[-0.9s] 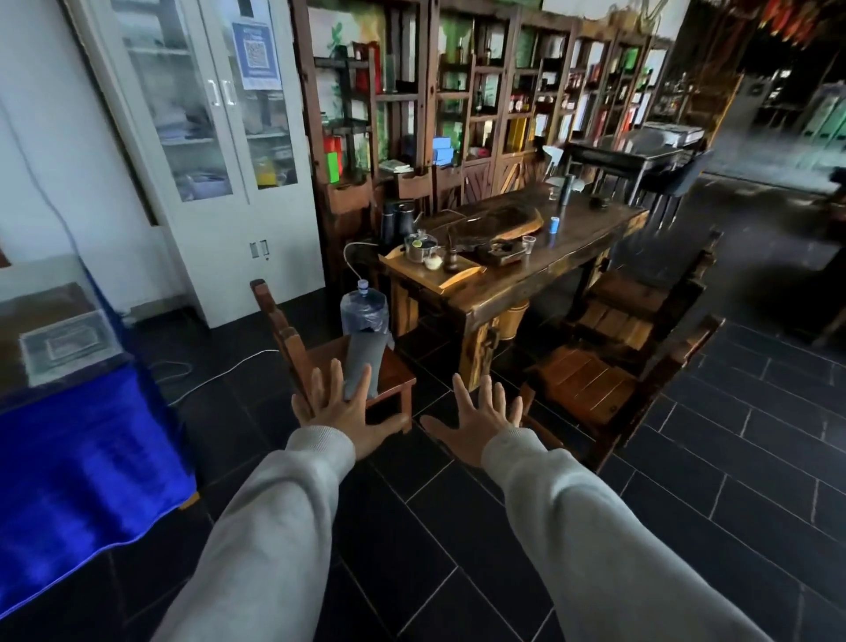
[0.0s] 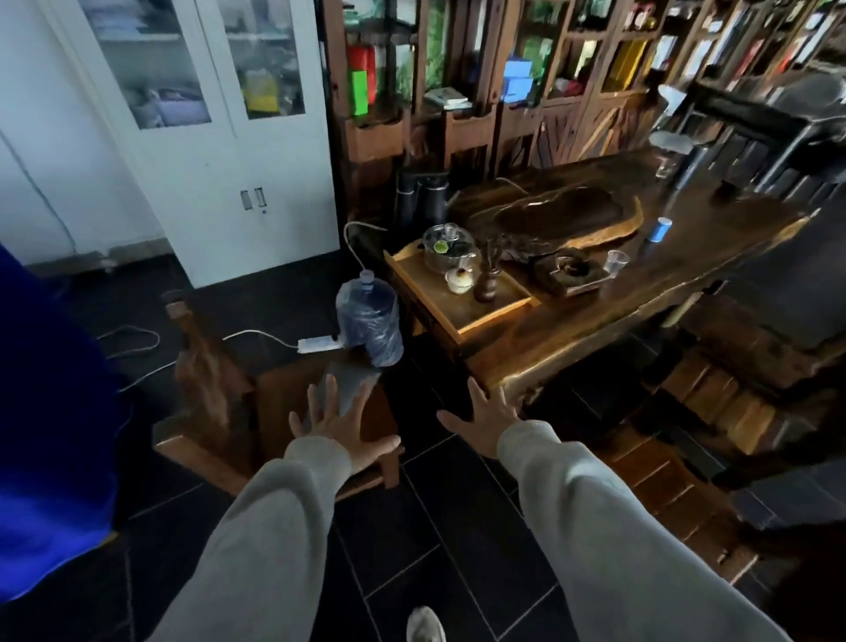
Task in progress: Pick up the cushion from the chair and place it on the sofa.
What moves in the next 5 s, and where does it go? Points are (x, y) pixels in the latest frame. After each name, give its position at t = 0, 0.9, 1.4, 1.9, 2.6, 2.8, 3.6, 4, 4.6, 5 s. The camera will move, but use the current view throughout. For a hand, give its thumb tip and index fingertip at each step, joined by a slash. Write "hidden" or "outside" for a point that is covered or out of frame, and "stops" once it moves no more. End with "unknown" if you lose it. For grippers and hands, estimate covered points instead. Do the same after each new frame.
small gray rectangular cushion: (345, 390) (345, 390) (325, 406) (289, 289) (279, 215) (259, 237) hidden hidden hidden hidden
left hand: (398, 436)/(361, 377) (311, 429)/(290, 441) (274, 445)/(294, 465) (231, 323)/(231, 334) (214, 233)/(168, 256) (212, 263)/(123, 314) unknown
right hand: (439, 412)/(473, 377) (340, 381)/(350, 372) (327, 352)/(346, 356) (329, 250)/(337, 257) (312, 183)/(320, 186) (289, 198)/(284, 196) unknown

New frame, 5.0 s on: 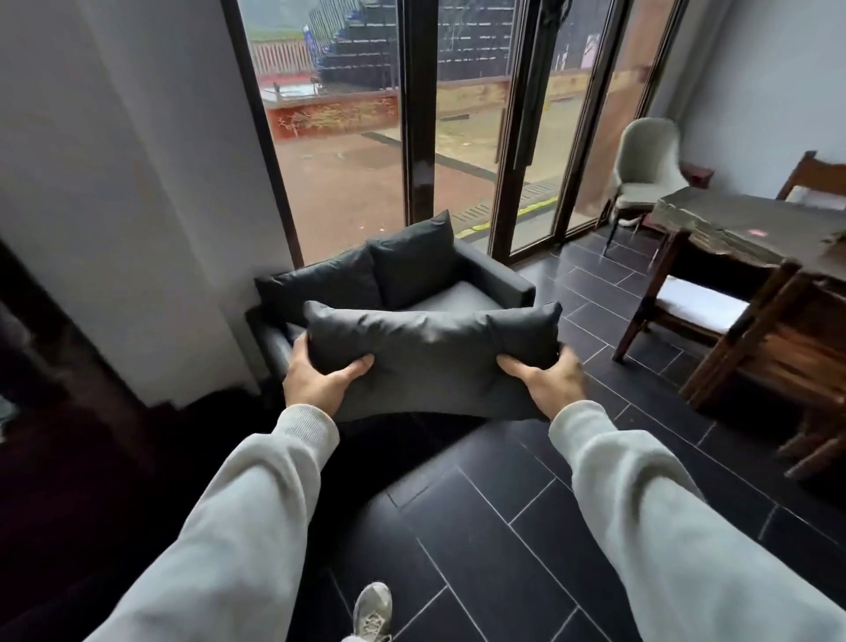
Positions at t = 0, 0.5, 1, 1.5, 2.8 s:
small gray rectangular cushion: (432, 361) (418, 273) (465, 253) (476, 244) (485, 275)
left hand: (373, 358)/(323, 327) (375, 265)/(352, 244) (437, 242)/(416, 234) (453, 226)/(441, 225) (467, 258)/(454, 259)
right hand: (499, 355)/(533, 345) (458, 276)/(491, 275) (496, 251)/(519, 262) (500, 243)/(512, 260) (503, 285)/(518, 297)

